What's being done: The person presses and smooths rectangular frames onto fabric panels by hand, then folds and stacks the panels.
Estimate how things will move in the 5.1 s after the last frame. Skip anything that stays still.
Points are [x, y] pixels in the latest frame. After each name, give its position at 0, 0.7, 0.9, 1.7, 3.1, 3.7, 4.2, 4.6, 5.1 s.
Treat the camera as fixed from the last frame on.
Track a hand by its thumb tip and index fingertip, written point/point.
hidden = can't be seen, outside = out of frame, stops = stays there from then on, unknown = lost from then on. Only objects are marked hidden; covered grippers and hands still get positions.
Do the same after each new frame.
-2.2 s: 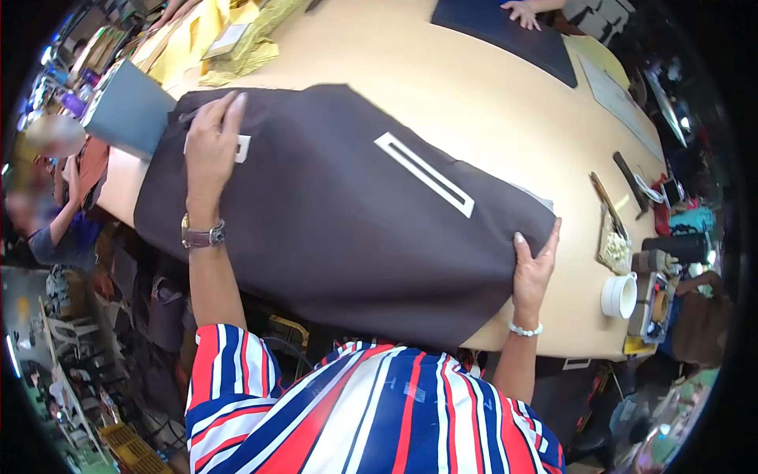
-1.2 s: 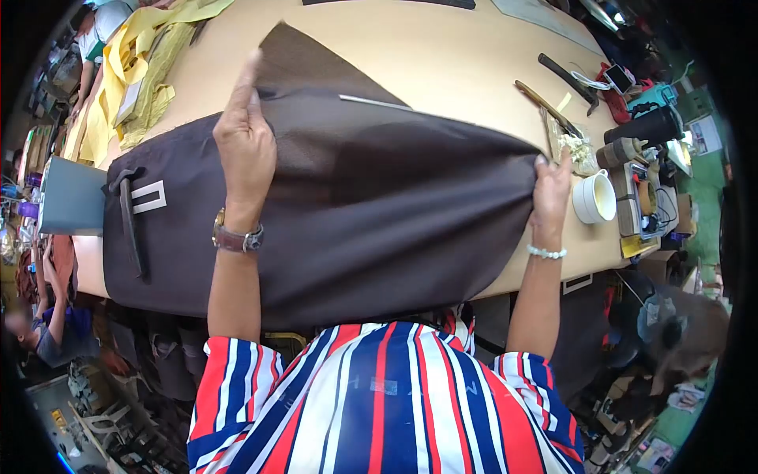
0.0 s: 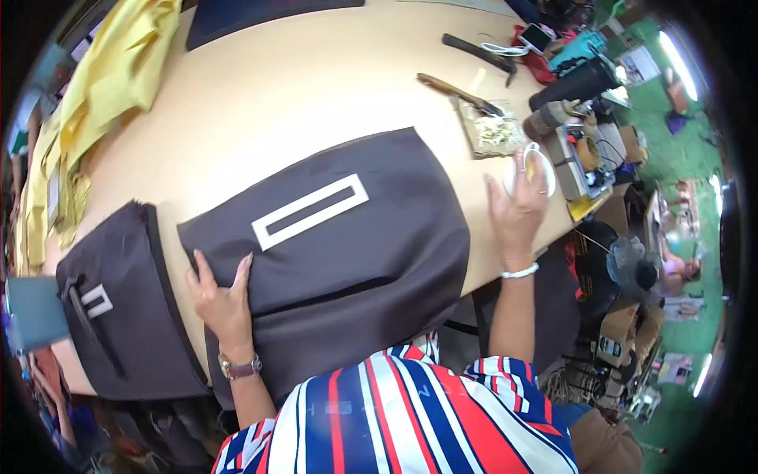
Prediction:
dark brown fabric panel with white rectangular frame: [338, 255] [342, 282] [340, 269] [314, 260] [301, 267] [302, 270] [309, 270] [315, 274] [316, 266]
left hand: [245, 260]/[197, 253] [243, 260]/[196, 250] [244, 260]/[196, 250] [243, 259]/[196, 253] [221, 274]/[197, 255] [221, 279]/[197, 255] [220, 282]/[192, 254] [225, 316]/[199, 290] [171, 270]/[153, 232]
right hand: [492, 178]/[523, 151] [533, 172]/[542, 171] [570, 183]/[563, 170] [385, 218]/[350, 190] [350, 217]/[331, 182] [279, 254]/[254, 222] [436, 213]/[423, 165] [456, 229]/[473, 196] [476, 181]/[485, 154]

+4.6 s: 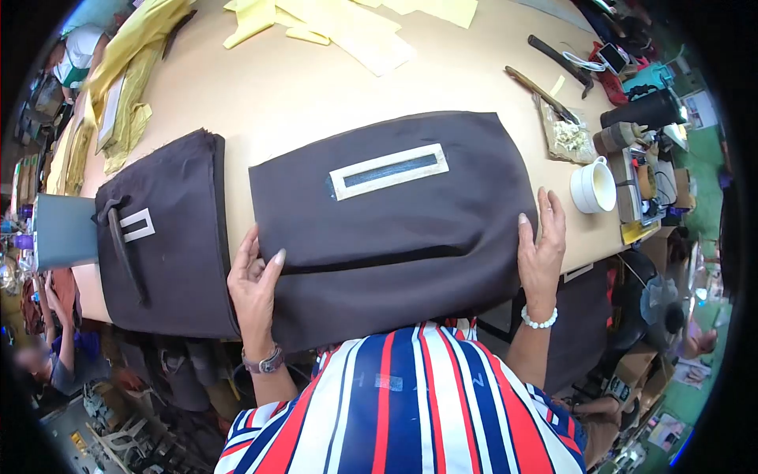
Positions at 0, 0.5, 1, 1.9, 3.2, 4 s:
dark brown fabric panel with white rectangular frame: [391, 231] [399, 221] [352, 65] [415, 211] [400, 165] [403, 161]
left hand: [282, 259]/[258, 228] [243, 195]/[230, 153] unknown
right hand: [528, 218]/[548, 191] [553, 177]/[562, 155] outside [541, 215]/[575, 189] [497, 82]/[529, 67] [496, 80]/[527, 63]

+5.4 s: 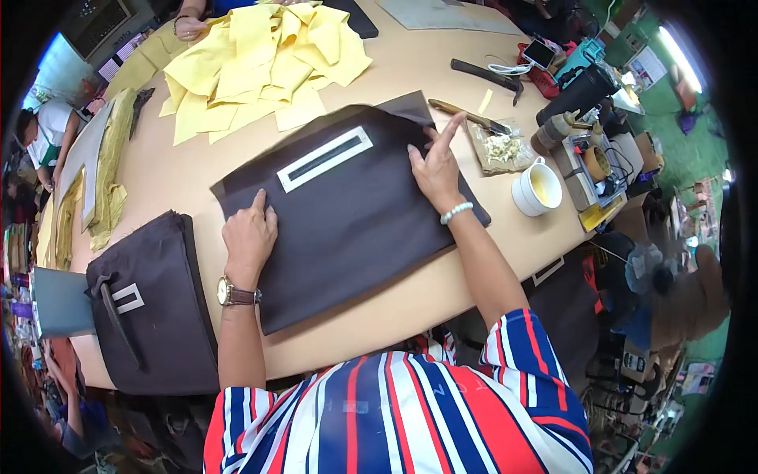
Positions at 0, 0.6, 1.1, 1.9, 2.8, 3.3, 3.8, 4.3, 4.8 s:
dark brown fabric panel with white rectangular frame: [349, 219] [343, 213] [343, 215] [392, 190] [560, 354] [538, 322] [551, 326] stops
left hand: [268, 212]/[261, 194] [252, 194]/[223, 192] [237, 198]/[208, 187] [234, 215]/[236, 179] [519, 349]/[532, 342] [496, 324]/[504, 314] [534, 328]/[539, 309] [194, 305]/[177, 296] [188, 310]/[179, 306]
right hand: [413, 148]/[466, 116] [412, 115]/[456, 88] [415, 114]/[452, 92] [509, 135]/[552, 111] [613, 324]/[624, 311] [583, 276]/[598, 267] [606, 262]/[629, 274] [320, 240]/[308, 202] [202, 286]/[170, 261]

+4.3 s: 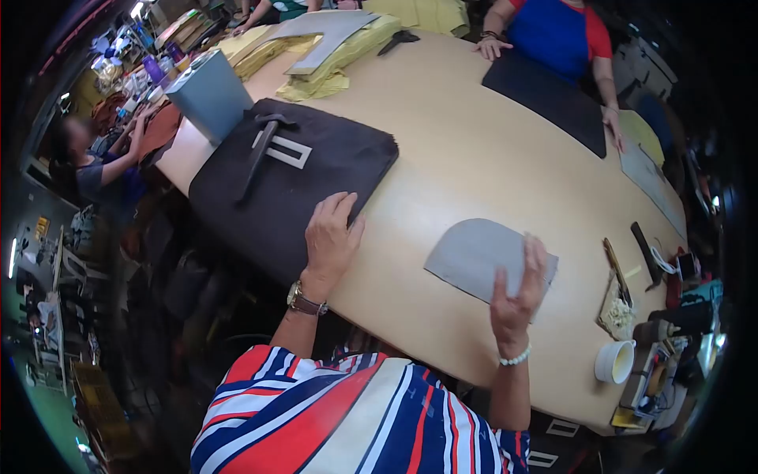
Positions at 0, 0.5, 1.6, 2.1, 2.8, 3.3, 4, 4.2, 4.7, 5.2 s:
dark brown fabric panel with white rectangular frame: [284, 184] [284, 184] [287, 200] [328, 219] [444, 265] [476, 279] [472, 314] [475, 304] [474, 302] [470, 296]
dark-handled hammer: [259, 153] [259, 153] [264, 142] [247, 129] [258, 154] stops
left hand: [362, 216]/[355, 197] [347, 214]/[342, 203] [265, 161]/[255, 146] [246, 152]/[236, 136] [418, 175]/[408, 139] [449, 178]/[441, 174] [393, 275]/[410, 253] [401, 259]/[417, 237] [423, 257]/[435, 225] [468, 283]/[475, 246]
right hand: [504, 269]/[527, 240] [392, 213]/[393, 172] [347, 176]/[383, 141] [425, 207]/[455, 187] [560, 256]/[589, 249] [564, 304]/[593, 318] [567, 335]/[606, 327] [572, 319]/[607, 310] [569, 320]/[607, 308] [572, 326]/[605, 315]

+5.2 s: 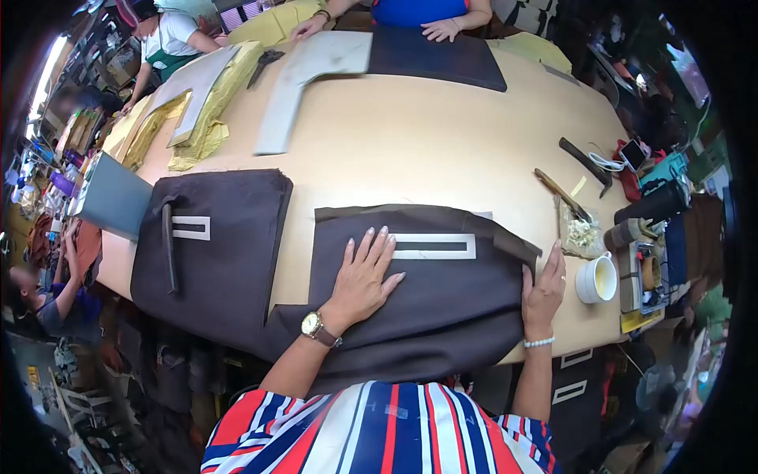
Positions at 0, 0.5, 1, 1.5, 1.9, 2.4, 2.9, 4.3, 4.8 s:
dark brown fabric panel with white rectangular frame: [415, 287] [411, 290] [427, 290] [432, 288] [426, 290] [419, 292] [415, 292] [418, 302] [434, 290]
left hand: [403, 279]/[395, 240] [405, 284]/[390, 237] [407, 294]/[393, 236] [407, 294]/[394, 237] [407, 293]/[394, 237] [410, 292]/[392, 237] [398, 296]/[378, 239] [370, 305]/[358, 253] [368, 306]/[357, 254]
right hand: [532, 270]/[562, 246] [484, 295]/[516, 262] [586, 305]/[612, 290] [592, 273]/[600, 279] [593, 298]/[585, 279] [484, 270]/[473, 241] [479, 264]/[482, 234] [398, 270]/[381, 247] [586, 291]/[608, 285]

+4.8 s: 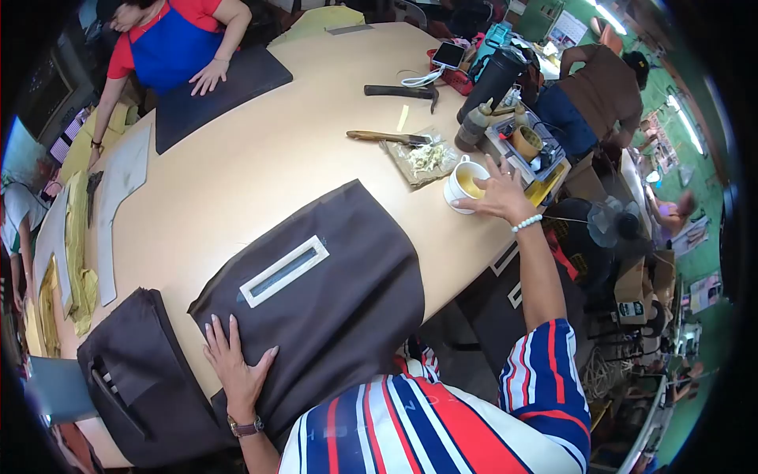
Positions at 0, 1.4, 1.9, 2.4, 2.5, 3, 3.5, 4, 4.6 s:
dark brown fabric panel with white rectangular frame: [314, 302] [295, 316] [296, 322] [295, 328] [297, 328] [294, 327] [300, 315] [299, 315] [265, 288]
right hand: [458, 206]/[481, 183] [323, 279]/[316, 249] [329, 273]/[309, 247] [283, 301]/[271, 274] [277, 309]/[265, 282] [265, 301]/[236, 284] [378, 257]/[387, 219] [407, 267]/[428, 230] [330, 135]/[320, 123]

